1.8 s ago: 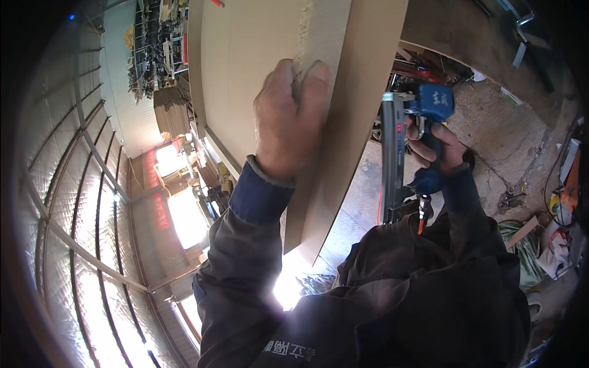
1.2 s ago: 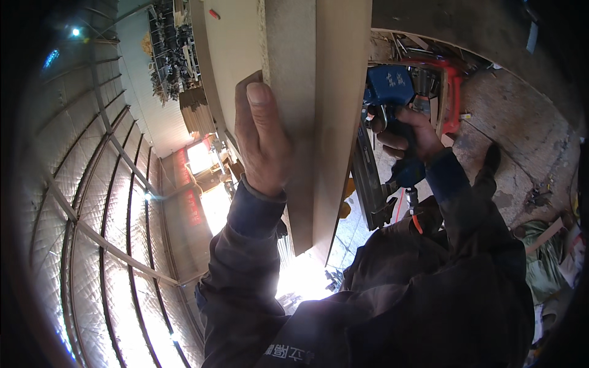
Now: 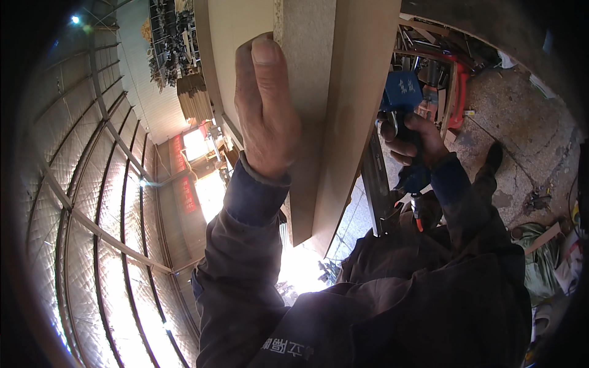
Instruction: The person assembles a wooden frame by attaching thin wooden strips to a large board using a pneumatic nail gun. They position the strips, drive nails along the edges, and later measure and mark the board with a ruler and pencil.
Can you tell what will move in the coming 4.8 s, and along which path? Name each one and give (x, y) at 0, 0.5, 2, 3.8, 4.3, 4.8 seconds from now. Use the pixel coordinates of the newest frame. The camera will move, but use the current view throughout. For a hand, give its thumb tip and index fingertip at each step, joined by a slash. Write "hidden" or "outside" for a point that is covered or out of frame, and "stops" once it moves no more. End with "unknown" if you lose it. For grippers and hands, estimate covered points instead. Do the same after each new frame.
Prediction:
blue pneumatic nail gun: (396, 115) (394, 123) (380, 160) (364, 198) (360, 205) (360, 207)
long particleboard strip: (306, 64) (307, 72) (308, 122) hidden hidden hidden
left hand: (251, 48)/(283, 46) (249, 49)/(275, 34) (246, 41)/(283, 23) unknown
right hand: (410, 117)/(380, 117) (406, 124)/(377, 121) (387, 165)/(372, 180) (368, 203)/(355, 212) (365, 211)/(349, 210) (361, 212)/(352, 222)

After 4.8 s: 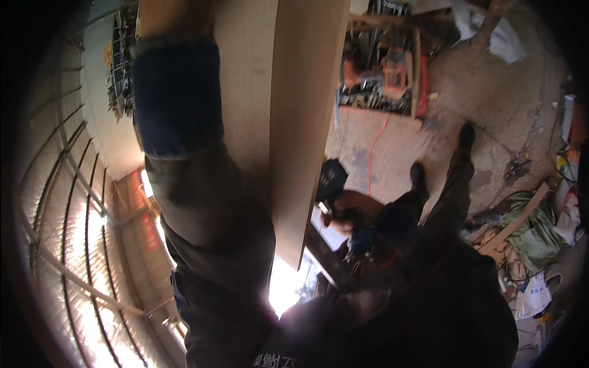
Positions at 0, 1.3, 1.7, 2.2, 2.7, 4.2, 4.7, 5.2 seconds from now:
blue pneumatic nail gun: (332, 198) (533, 83) hidden hidden hidden hidden hidden hidden
right hand: (336, 203)/(325, 221) (547, 79)/(526, 75) unknown

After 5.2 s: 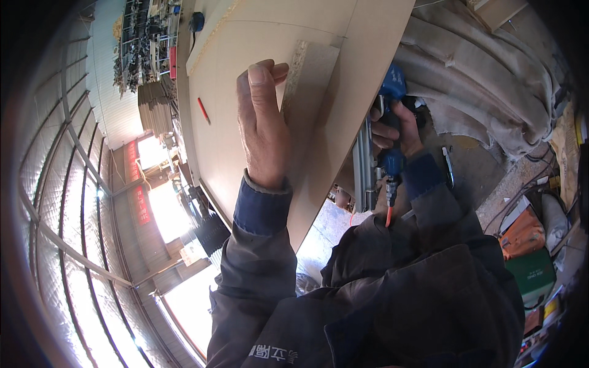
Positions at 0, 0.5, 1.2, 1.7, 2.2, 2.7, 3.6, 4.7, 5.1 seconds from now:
blue pneumatic nail gun: (385, 118) (381, 123) (377, 143) (376, 153) (375, 151) (368, 163) (359, 181) (349, 193) (345, 199)
long particleboard strip: (302, 115) (302, 115) (288, 168) stops
left hand: (249, 73)/(272, 68) (262, 76)/(272, 64) (248, 172)/(260, 154) (259, 183)/(261, 159) (259, 183)/(257, 158) (258, 181)/(256, 157) stops
right hand: (398, 99)/(374, 113) (396, 106)/(368, 119) (392, 115)/(365, 125) (392, 116)/(368, 131) (388, 118)/(366, 133) (379, 132)/(358, 141) (373, 158)/(347, 163) (362, 173)/(344, 185) (355, 182)/(340, 195)

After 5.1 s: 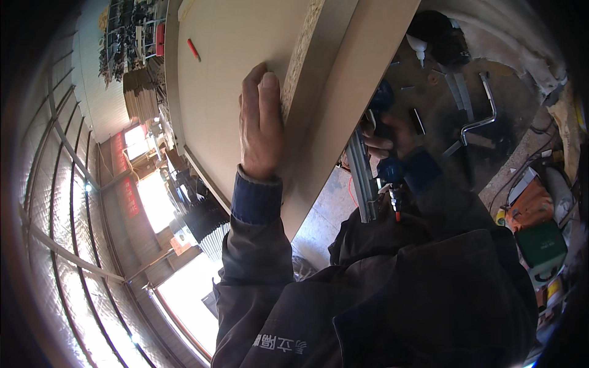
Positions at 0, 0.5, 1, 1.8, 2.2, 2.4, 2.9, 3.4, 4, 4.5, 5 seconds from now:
blue pneumatic nail gun: (374, 133) (364, 144) (354, 156) (344, 172) (341, 173) (339, 177) (333, 187) (362, 180) (522, 186) (533, 184) (508, 155)
left hand: (266, 80)/(264, 66) (271, 85)/(266, 67) (271, 88)/(269, 67) (263, 78)/(273, 76) (261, 72)/(275, 84) (261, 71)/(274, 81) (265, 74)/(257, 55) (267, 67)/(266, 58) (432, 158)/(430, 137) (443, 121)/(437, 100) (438, 216)/(438, 178)
right hand: (385, 111)/(368, 127) (378, 125)/(354, 137) (366, 138)/(348, 154) (355, 156)/(337, 168) (351, 156)/(335, 170) (349, 165)/(327, 169) (340, 175)/(326, 180) (370, 185)/(358, 178) (534, 193)/(520, 173) (543, 189)/(529, 170) (532, 156)/(505, 140)

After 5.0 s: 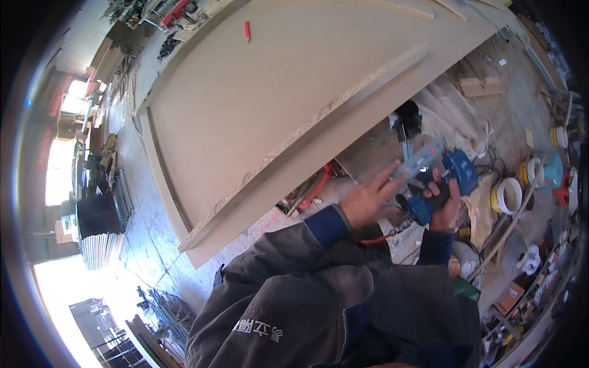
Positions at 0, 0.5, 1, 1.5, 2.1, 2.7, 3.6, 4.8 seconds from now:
blue pneumatic nail gun: (438, 179) (393, 202) (404, 225) (464, 247) (526, 251) (509, 245) (522, 210) (536, 147)
strip of nails: (501, 60) (501, 60) (501, 60) (501, 60) (501, 60) (501, 60) (498, 60) (532, 128)
left hand: (394, 211)/(402, 175) (339, 231)/(326, 214) (329, 238)/(328, 231) (379, 246)/(380, 237) (466, 233)/(463, 226) (505, 163)/(501, 161) (492, 61)/(487, 55) (522, 126)/(517, 126)
right hand: (454, 179)/(437, 171) (410, 202)/(399, 192) (419, 227)/(410, 217) (466, 243)/(465, 244) (527, 248)/(529, 242) (511, 242)/(509, 243) (522, 210)/(520, 208) (537, 146)/(534, 140)

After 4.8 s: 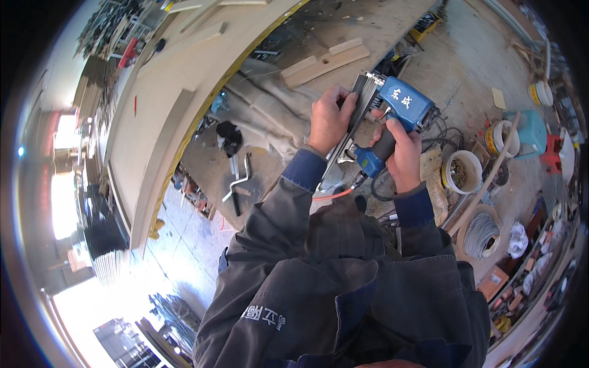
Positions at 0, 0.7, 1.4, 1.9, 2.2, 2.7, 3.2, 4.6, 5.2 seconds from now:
blue pneumatic nail gun: (388, 120) (229, 219) (183, 284) (171, 275) (151, 266) (181, 228) (209, 246) (191, 283) (200, 279)
left hand: (353, 97)/(347, 100) (214, 221)/(208, 222) (180, 287)/(185, 286) (167, 310)/(169, 302) (160, 289)/(162, 287) (158, 270)/(159, 268) (139, 244)/(139, 241) (129, 225)/(123, 220) (128, 227)/(126, 222)
right hand: (388, 118)/(383, 109) (230, 217)/(227, 215) (176, 278)/(182, 279) (165, 268)/(170, 272) (150, 266)/(153, 267) (180, 231)/(182, 229) (206, 236)/(211, 238) (188, 278)/(189, 279) (196, 271)/(200, 272)

